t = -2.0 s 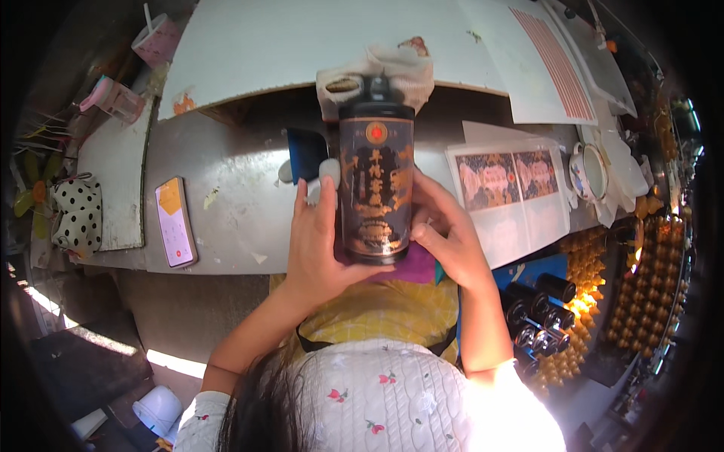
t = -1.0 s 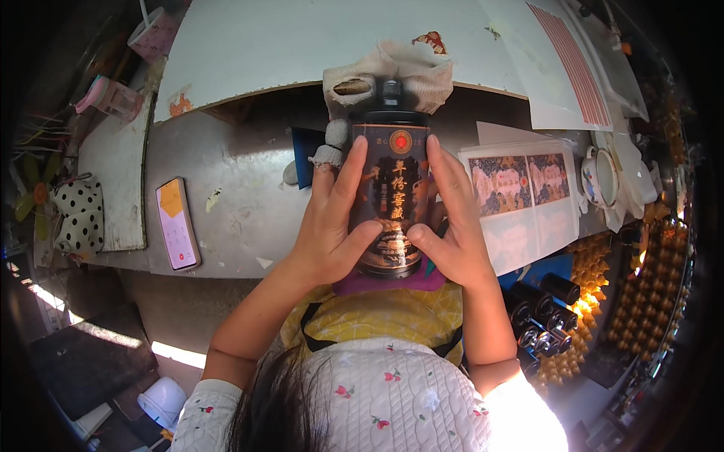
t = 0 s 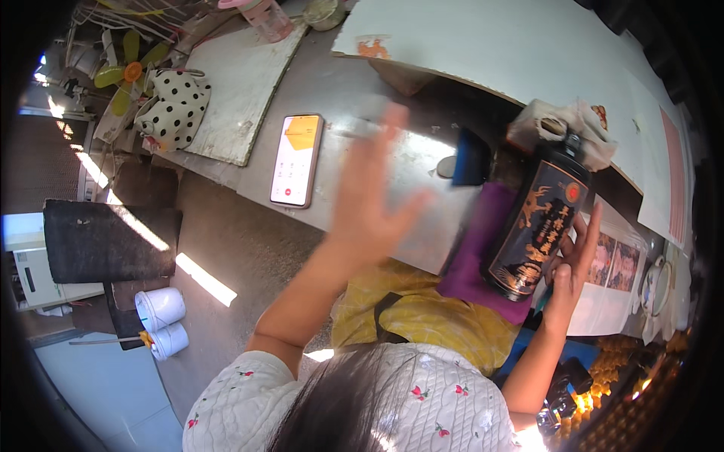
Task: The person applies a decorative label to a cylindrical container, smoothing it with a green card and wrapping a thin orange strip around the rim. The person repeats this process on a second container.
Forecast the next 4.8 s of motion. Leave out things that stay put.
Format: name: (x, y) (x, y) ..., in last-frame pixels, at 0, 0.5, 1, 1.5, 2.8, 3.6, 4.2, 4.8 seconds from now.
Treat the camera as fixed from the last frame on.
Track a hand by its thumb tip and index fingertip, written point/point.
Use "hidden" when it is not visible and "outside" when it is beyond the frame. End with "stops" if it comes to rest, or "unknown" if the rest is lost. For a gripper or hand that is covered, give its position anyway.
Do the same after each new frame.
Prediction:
green smoothing card: hidden hidden hidden hidden (546, 291) (538, 299) (535, 313) (532, 318)
smartphone with lit screen: (296, 159) (305, 164) (320, 182) (318, 191) stops
left hand: (429, 195)/(393, 114) (318, 136)/(299, 101) (330, 156)/(317, 127) (315, 151)/(301, 128) (508, 274)/(514, 188) (525, 247)/(523, 155) (497, 262)/(507, 185) (518, 234)/(497, 145)
right hand: (566, 258)/(596, 205) (563, 262)/(599, 211) (563, 264)/(598, 210) (570, 264)/(592, 210) (523, 274)/(569, 206) (528, 259)/(580, 189) (520, 285)/(569, 207) (533, 267)/(587, 197)

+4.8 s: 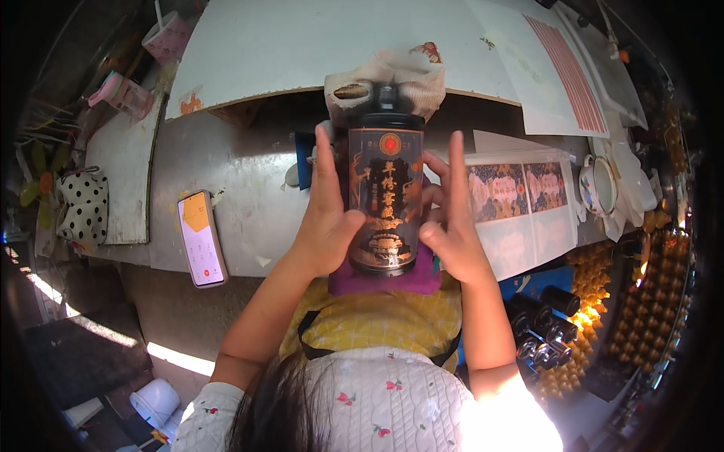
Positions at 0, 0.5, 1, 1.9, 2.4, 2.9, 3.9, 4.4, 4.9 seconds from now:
green smoothing card: (436, 283) (436, 288) (403, 253) (402, 110) (369, 215) (385, 223) (365, 305) (434, 232) (429, 191)
left hand: (366, 210)/(325, 134) (357, 247)/(343, 181) (378, 260)/(333, 178) (397, 262)/(335, 173) (400, 263)/(331, 174) (404, 265)/(326, 171) (403, 264)/(362, 166) (403, 273)/(346, 162) (397, 246)/(347, 152)
right hand: (407, 234)/(448, 138) (412, 244)/(443, 167) (422, 266)/(405, 235) (414, 156)/(409, 121) (407, 239)/(378, 224) (411, 260)/(384, 237) (385, 303)/(384, 287) (435, 227)/(442, 230) (432, 181)/(444, 196)

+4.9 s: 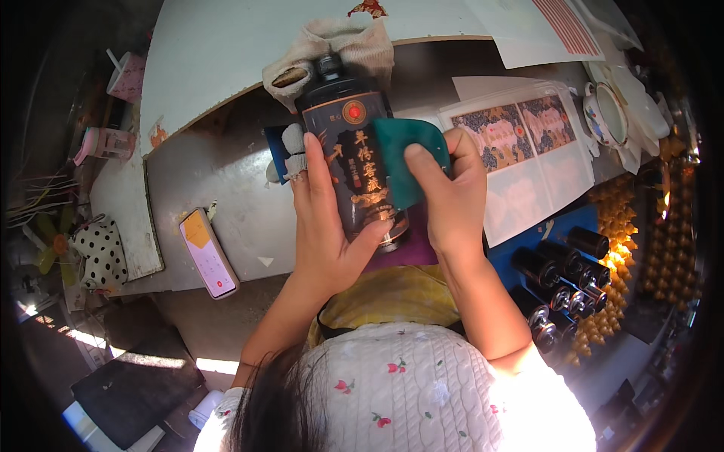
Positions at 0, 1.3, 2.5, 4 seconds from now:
black bottle with gold label: (354, 158) (346, 168) (373, 159) (361, 165)
green smoothing card: (407, 156) (377, 271) (361, 57) (552, 112)
left hand: (387, 222)/(307, 138) (378, 242)/(294, 157) (397, 236)/(305, 166) (382, 247)/(313, 172)
right hand: (407, 145)/(426, 157) (393, 282)/(388, 271) (368, 94)/(342, 62) (569, 74)/(568, 72)

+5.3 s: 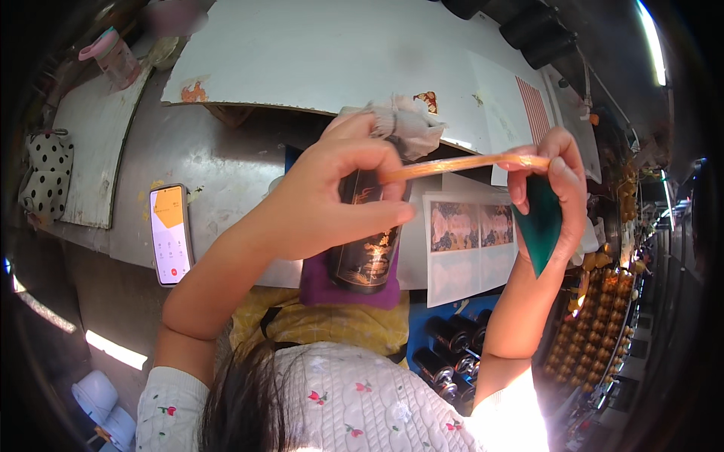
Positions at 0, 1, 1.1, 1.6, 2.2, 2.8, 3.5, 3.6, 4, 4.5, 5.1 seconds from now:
black bottle with gold label: (369, 226) (369, 226) (369, 226) (369, 226) (384, 204) (383, 222) (377, 216) (381, 213) (384, 208) (381, 205) (378, 214)
green smoothing card: (540, 226) (516, 245) (515, 243) (519, 241) (525, 242) (526, 245) (513, 247) (509, 248) (457, 210) (440, 201) hidden
thin orange strip: (464, 164) (434, 176) (436, 175) (447, 180) (467, 181) (481, 181) (440, 180) (437, 179) (392, 168) (391, 179) (388, 179)
left hand: (398, 216)/(382, 198) (357, 157)/(345, 157) (356, 154)/(344, 159) (374, 227)/(372, 204) (415, 297)/(423, 262) (379, 288)/(350, 212) (383, 292)/(354, 193) (396, 284)/(368, 182) (398, 251)/(354, 154) (397, 254)/(352, 159) (388, 254)/(344, 160)
right hand: (556, 153)/(542, 160) (530, 203)/(525, 203) (531, 202)/(526, 202) (535, 199)/(529, 202) (542, 202)/(536, 201) (549, 202)/(533, 197) (538, 206)/(524, 207) (532, 204)/(520, 205) (445, 191)/(451, 167) (429, 183)/(427, 166) (418, 195)/(421, 187)

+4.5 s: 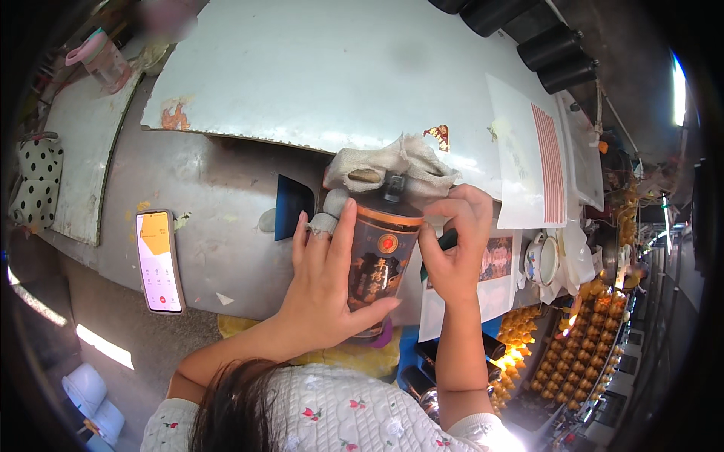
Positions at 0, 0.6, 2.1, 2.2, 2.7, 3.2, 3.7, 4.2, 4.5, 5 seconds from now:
black bottle with gold label: (377, 258) (376, 265) (368, 262) (367, 262) (370, 260) (371, 272) (362, 268) (365, 259) (368, 260) (371, 262)
green smoothing card: (441, 246) hidden (485, 295) (485, 294) (483, 291) (484, 289) (483, 293) (478, 290) (474, 288) (485, 303)
thin orange strip: (390, 219) (387, 216) (418, 220) (418, 219) (424, 222) (424, 220) (420, 216) (415, 214) (411, 214) (424, 223)
left hand: (391, 301)/(348, 203) (381, 300)/(339, 201) (390, 302)/(344, 200) (390, 301)/(344, 200) (410, 326)/(405, 240) (401, 317)/(388, 223) (391, 299)/(347, 202) (405, 300)/(431, 252) (385, 306)/(349, 210) (386, 297)/(363, 197)
right hand: (430, 224)/(430, 208) (418, 235)/(422, 226) (480, 239)/(485, 243) (481, 238)/(485, 242) (481, 235)/(487, 240) (482, 236)/(485, 237) (481, 238)/(483, 237) (472, 236)/(474, 233) (466, 233)/(469, 233) (478, 246)/(480, 252)

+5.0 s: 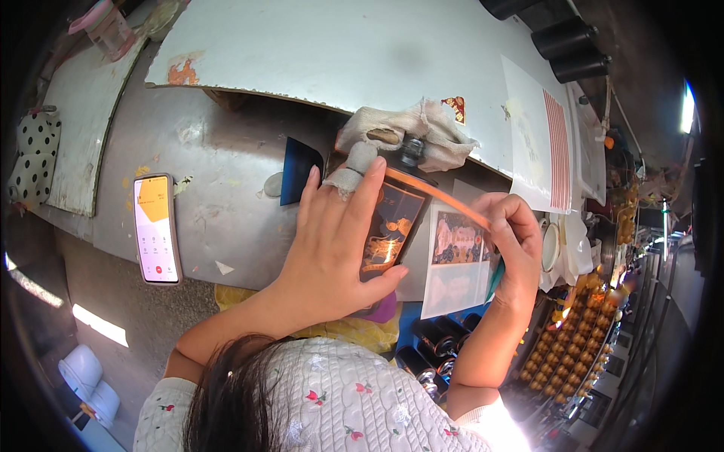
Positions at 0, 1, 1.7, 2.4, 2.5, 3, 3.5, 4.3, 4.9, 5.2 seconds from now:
black bottle with gold label: (387, 226) (393, 228) (382, 228) (392, 228) (391, 227) (392, 227) (377, 207) (386, 221) (374, 220) (376, 225)
green smoothing card: (496, 279) (489, 266) (475, 267) (486, 269) (483, 266) (483, 266) (461, 250) (472, 262) (457, 251) (465, 258)
thin orange strip: (437, 193) (443, 195) (414, 182) (425, 188) (425, 186) (427, 188) (395, 175) (420, 186) (397, 178) (407, 182)
left hand: (395, 268)/(380, 160) (390, 265)/(421, 186) (387, 287)/(365, 184) (395, 276)/(390, 174) (394, 274)/(392, 173) (391, 273)/(394, 174) (409, 264)/(445, 224) (386, 268)/(370, 170) (398, 271)/(432, 210) (385, 273)/(353, 168)
right hand: (491, 220)/(493, 227) (485, 206)/(486, 215) (463, 211)/(471, 212) (478, 210)/(485, 213) (477, 207)/(484, 210) (476, 208)/(481, 212) (453, 202)/(452, 200) (464, 208)/(471, 207) (449, 205)/(454, 203) (451, 204)/(459, 202)

